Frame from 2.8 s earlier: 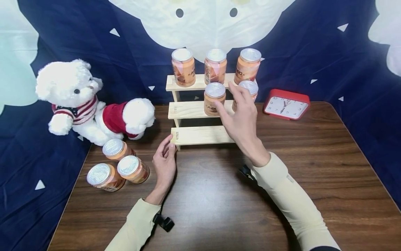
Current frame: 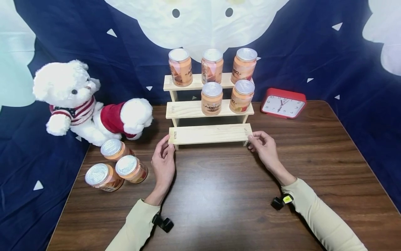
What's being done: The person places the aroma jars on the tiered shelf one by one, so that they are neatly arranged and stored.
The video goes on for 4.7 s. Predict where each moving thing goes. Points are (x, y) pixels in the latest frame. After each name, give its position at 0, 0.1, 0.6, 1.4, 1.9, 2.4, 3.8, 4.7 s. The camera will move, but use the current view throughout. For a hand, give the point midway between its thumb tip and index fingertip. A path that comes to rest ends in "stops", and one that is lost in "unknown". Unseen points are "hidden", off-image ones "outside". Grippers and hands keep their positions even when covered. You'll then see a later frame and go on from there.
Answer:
left hand: (165, 140) (164, 140) (166, 144) (170, 150) (170, 162) (147, 168) (90, 167) (92, 171)

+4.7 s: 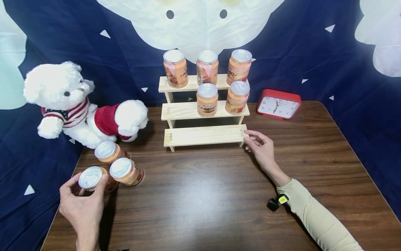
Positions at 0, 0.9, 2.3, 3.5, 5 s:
orange aroma jar with silver lid: (96, 181) (86, 170) (135, 140) (172, 115) (176, 100)
left hand: (86, 174) (74, 163) (126, 132) (167, 105) (170, 92)

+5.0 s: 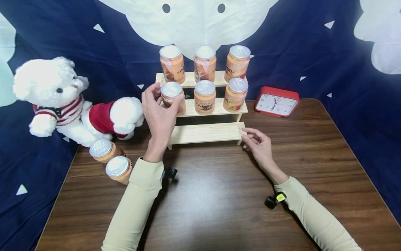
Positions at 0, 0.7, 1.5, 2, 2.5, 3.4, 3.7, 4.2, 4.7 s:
left hand: (167, 89) (166, 88) (163, 104) (155, 117) (145, 131) (110, 148) (103, 155) (101, 164) (109, 168)

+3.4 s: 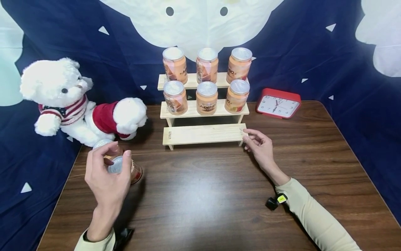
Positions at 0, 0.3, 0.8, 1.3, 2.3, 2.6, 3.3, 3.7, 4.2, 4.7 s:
orange aroma jar with silver lid: (125, 170) (125, 170) (125, 170) (125, 170) (125, 170) (125, 170) (139, 161) (152, 153) (170, 144) (192, 138)
left hand: (114, 147) (106, 155) (104, 163) (112, 168) (114, 168) (115, 167) (128, 159) (143, 151) (163, 140) (187, 133)

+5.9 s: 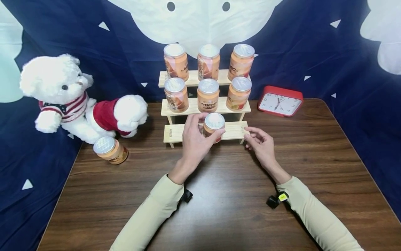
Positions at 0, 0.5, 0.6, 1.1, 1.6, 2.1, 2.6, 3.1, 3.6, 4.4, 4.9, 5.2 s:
orange aroma jar with silver lid: (214, 127) (214, 127) (214, 126) (217, 126) (223, 123) stops
left hand: (211, 123) (208, 127) (206, 129) (208, 131) (213, 128) (214, 128) (212, 128) (199, 136) (185, 144) (131, 141) (98, 140) (97, 142)

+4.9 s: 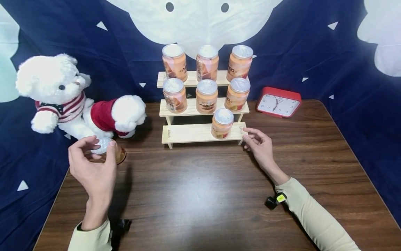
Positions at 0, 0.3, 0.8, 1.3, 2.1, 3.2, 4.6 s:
orange aroma jar with silver lid: (108, 151) (108, 151) (108, 151) (107, 151) (110, 151) (134, 145) (182, 132)
left hand: (95, 141) (94, 143) (96, 145) (98, 146) (98, 146) (123, 139) (177, 126)

